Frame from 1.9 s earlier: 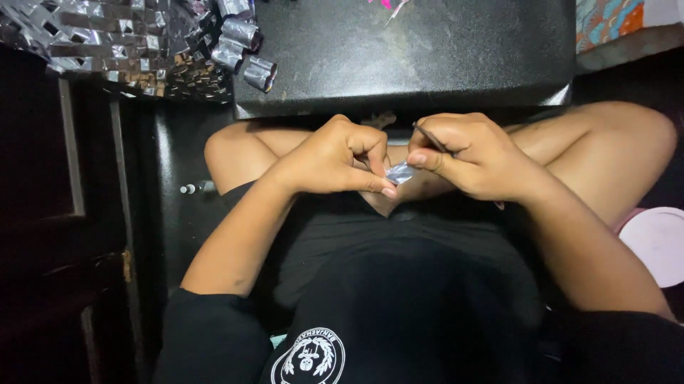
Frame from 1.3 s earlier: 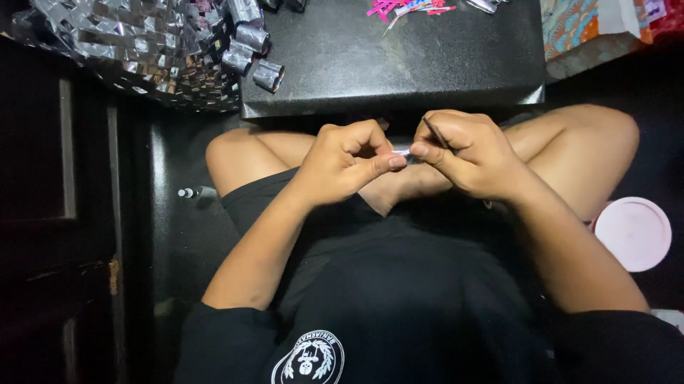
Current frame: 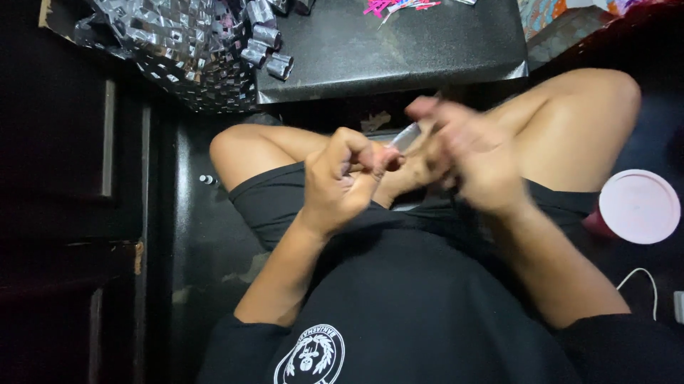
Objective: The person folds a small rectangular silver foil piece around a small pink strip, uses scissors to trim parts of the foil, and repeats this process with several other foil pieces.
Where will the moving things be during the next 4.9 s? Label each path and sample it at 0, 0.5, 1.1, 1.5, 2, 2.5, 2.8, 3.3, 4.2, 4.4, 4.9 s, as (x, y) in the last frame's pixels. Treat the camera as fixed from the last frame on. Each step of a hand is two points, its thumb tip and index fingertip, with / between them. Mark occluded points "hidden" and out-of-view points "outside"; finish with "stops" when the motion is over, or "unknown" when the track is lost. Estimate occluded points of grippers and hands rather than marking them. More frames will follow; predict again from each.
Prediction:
scissors with black and white handles: (449, 160) (492, 47) outside stops
narrow folded silver foil piece: (402, 140) (379, 106) (398, 17) (402, 10) (409, 4) outside outside outside outside outside outside
left hand: (396, 152)/(372, 165) (367, 117)/(366, 107) (401, 34)/(399, 12) (391, 11)/outside (385, 6)/outside (390, 11)/outside outside outside outside (386, 4)/outside (383, 2)/outside
right hand: (447, 133)/(421, 104) (462, 46)/(461, 18) (409, 14)/outside (413, 26)/(413, 6) (428, 3)/outside outside (450, 12)/outside outside outside (413, 8)/outside (400, 16)/(404, 12)

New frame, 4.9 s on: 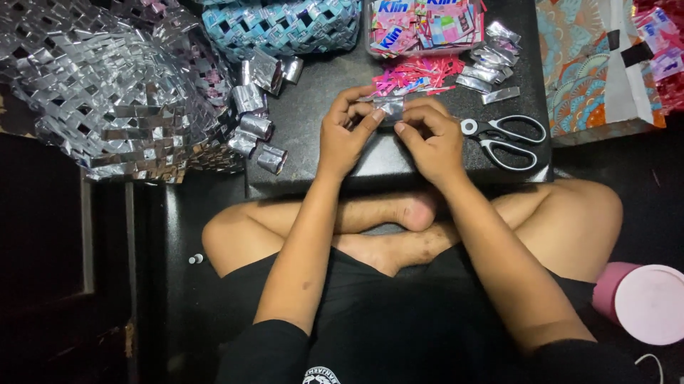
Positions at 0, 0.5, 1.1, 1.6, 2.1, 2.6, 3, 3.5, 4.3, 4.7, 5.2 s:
rectangular silver foil piece: (389, 109) (388, 126) (405, 116) (398, 120) (398, 114) (397, 115) (399, 118) (398, 122) (399, 121) (401, 119) (394, 110)
left hand: (380, 114)/(372, 91) (390, 134)/(382, 116) (402, 129)/(379, 110) (392, 133)/(382, 93) (388, 118)/(383, 100) (390, 118)/(387, 103) (387, 116)/(387, 106) (384, 117)/(385, 106) (387, 121)/(387, 111) (386, 122)/(387, 111) (387, 116)/(388, 108)
right hand: (397, 126)/(401, 122) (409, 124)/(413, 111) (420, 120)/(420, 99) (405, 121)/(410, 108) (410, 114)/(415, 111) (411, 116)/(415, 113) (410, 116)/(413, 113) (414, 115)/(414, 109) (414, 118)/(414, 108) (413, 112)/(413, 100) (405, 111)/(402, 110)

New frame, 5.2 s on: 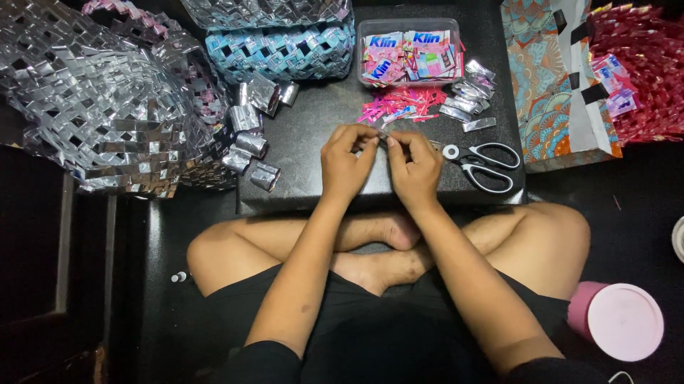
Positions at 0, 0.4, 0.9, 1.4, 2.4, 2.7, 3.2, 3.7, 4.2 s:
scissors with black and white handles: (465, 159) (465, 159) (465, 159) (465, 159) (465, 159) (465, 159) (462, 158) (459, 172) (462, 171)
rectangular silver foil piece: (383, 138) (387, 125) (387, 139) (386, 141) (379, 151) (372, 138) (364, 132) (363, 132) (367, 138)
left hand: (375, 143)/(376, 136) (372, 141)/(380, 136) (373, 139)/(379, 135) (380, 145)/(383, 135) (385, 154)/(379, 147) (375, 145)/(375, 146) (367, 138)/(372, 137) (365, 138)/(362, 124) (371, 150)/(364, 129)
right hand: (392, 139)/(389, 138) (389, 143)/(381, 137) (390, 139)/(396, 130) (397, 140)/(396, 141) (393, 143)/(390, 155) (381, 149)/(381, 160) (431, 154)/(446, 136) (424, 161)/(435, 139) (425, 165)/(431, 156)

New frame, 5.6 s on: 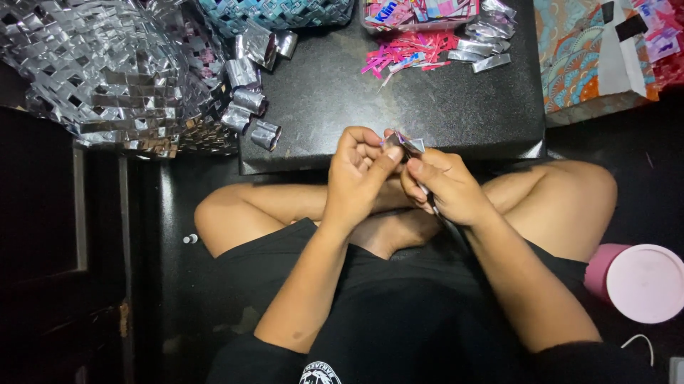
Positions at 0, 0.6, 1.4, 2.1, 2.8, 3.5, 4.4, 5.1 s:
scissors with black and white handles: (434, 203) (529, 164) (445, 196) (447, 203) (525, 159) (489, 108) stops
rectangular silver foil piece: (401, 144) (360, 140) (399, 155) (411, 159) (365, 157) (394, 169) (394, 162) (400, 165)
left hand: (396, 153)/(378, 143) (342, 155)/(355, 167) (409, 158)/(403, 152) (401, 161)/(405, 167) (383, 170)/(382, 153) (387, 174)/(378, 152) (381, 164)/(380, 159) (396, 172)/(389, 157)
right hand: (414, 157)/(418, 187) (544, 119)/(523, 88) (424, 163)/(422, 159) (433, 157)/(422, 135) (475, 144)/(467, 110) (431, 153)/(416, 151) (408, 178)/(416, 145) (413, 173)/(420, 144)

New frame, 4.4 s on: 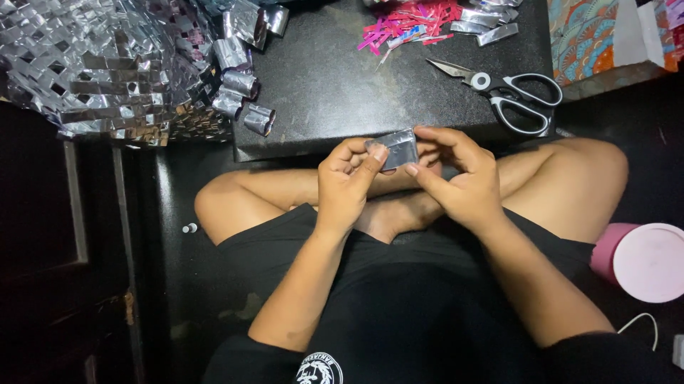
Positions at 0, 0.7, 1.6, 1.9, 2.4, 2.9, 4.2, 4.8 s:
rectangular silver foil piece: (394, 149) (401, 153) (393, 62) (395, 55) (396, 78) (399, 87) (388, 78) (395, 80)
left hand: (381, 152)/(379, 146) (396, 160)/(390, 143) (403, 67)/(394, 61) (400, 71)/(394, 58) (401, 87)/(394, 81) (407, 88)/(404, 80) (379, 66)/(398, 57) (371, 88)/(383, 22)
right hand: (409, 167)/(418, 131) (415, 161)/(423, 130) (416, 62)/(417, 45) (421, 57)/(418, 48) (425, 58)/(423, 47) (420, 64)/(419, 50) (402, 73)/(408, 66) (407, 80)/(405, 85)

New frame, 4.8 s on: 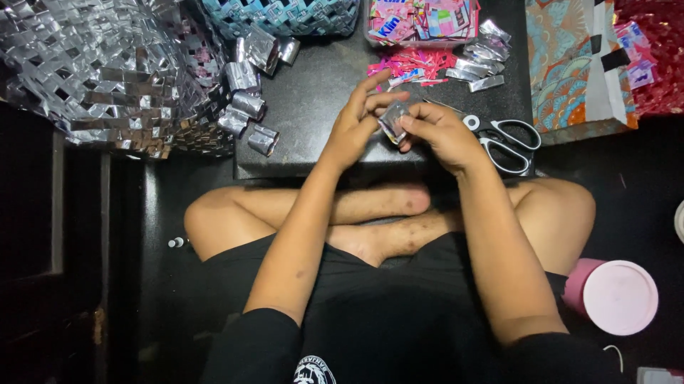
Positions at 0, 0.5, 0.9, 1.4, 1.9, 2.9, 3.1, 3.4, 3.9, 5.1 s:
rectangular silver foil piece: (394, 122) (403, 134) (398, 138) (399, 139) (397, 137) (405, 180) (407, 175) (406, 163) (397, 188) (420, 223)
left hand: (373, 127)/(387, 73) (392, 122)/(403, 96) (387, 134)/(390, 117) (383, 139)/(382, 122) (387, 141)/(379, 126) (394, 182)/(402, 181) (405, 189)/(410, 175) (397, 176)/(390, 177) (400, 196)/(381, 195) (418, 248)/(413, 218)
right hand: (405, 123)/(402, 127) (409, 124)/(413, 140) (421, 151)/(413, 140) (407, 151)/(414, 140) (394, 138)/(404, 129) (419, 163)/(411, 170) (418, 159)/(413, 162) (435, 155)/(417, 136) (409, 180)/(403, 184) (432, 217)/(435, 224)

